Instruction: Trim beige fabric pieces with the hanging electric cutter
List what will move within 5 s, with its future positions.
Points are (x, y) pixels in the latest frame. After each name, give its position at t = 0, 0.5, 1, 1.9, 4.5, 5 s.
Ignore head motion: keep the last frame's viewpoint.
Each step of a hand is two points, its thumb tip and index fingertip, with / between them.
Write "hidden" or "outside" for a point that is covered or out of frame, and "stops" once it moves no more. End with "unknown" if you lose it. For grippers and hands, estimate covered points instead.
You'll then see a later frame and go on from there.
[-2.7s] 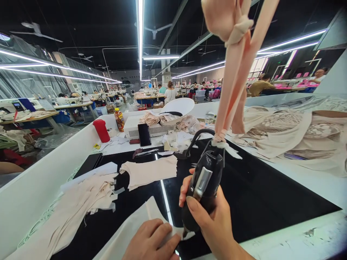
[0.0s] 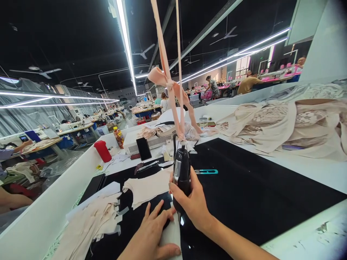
black electric cutter: (182, 176) (179, 177) (178, 177) (176, 180) hidden (188, 192)
beige fabric piece: (170, 235) (169, 237) (169, 238) (167, 241) (163, 240) (166, 251)
left hand: (182, 257)/(177, 217) (178, 258)/(174, 231) (177, 257)/(175, 228) (176, 255)/(176, 226) outside/(165, 257) (156, 237)/(164, 235)
right hand: (169, 182)/(174, 178) (168, 182)/(172, 178) (165, 182)/(171, 179) (165, 188)/(170, 184) unknown

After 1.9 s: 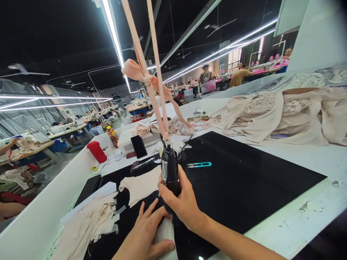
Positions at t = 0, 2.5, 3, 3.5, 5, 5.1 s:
black electric cutter: (170, 176) hidden (181, 187) (186, 187) (163, 179) (162, 180)
beige fabric piece: (165, 235) (161, 234) (164, 244) (166, 241) (168, 242) (169, 243)
left hand: (174, 247)/(173, 219) (160, 256)/(163, 250) (154, 232)/(161, 230) (158, 229)/(164, 226) (158, 233)/(163, 229) (159, 235)/(164, 228)

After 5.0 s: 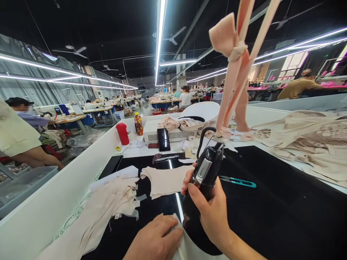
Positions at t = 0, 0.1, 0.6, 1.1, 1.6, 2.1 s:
black electric cutter: (204, 183) (203, 184) (212, 183) (210, 186) (219, 192) (236, 191)
beige fabric piece: (187, 250) (187, 251) (192, 253) (195, 256) (196, 258) (198, 258)
left hand: (177, 235)/(182, 232) (176, 237)/(182, 232) (184, 245)/(185, 238) (185, 246)/(189, 247) (186, 249)/(192, 247) (187, 250)/(190, 247)
right hand: (186, 180)/(192, 173) (185, 181)/(191, 175) (192, 182)/(199, 173) (191, 186)/(196, 182) (196, 193)/(201, 185) (211, 190)/(215, 185)

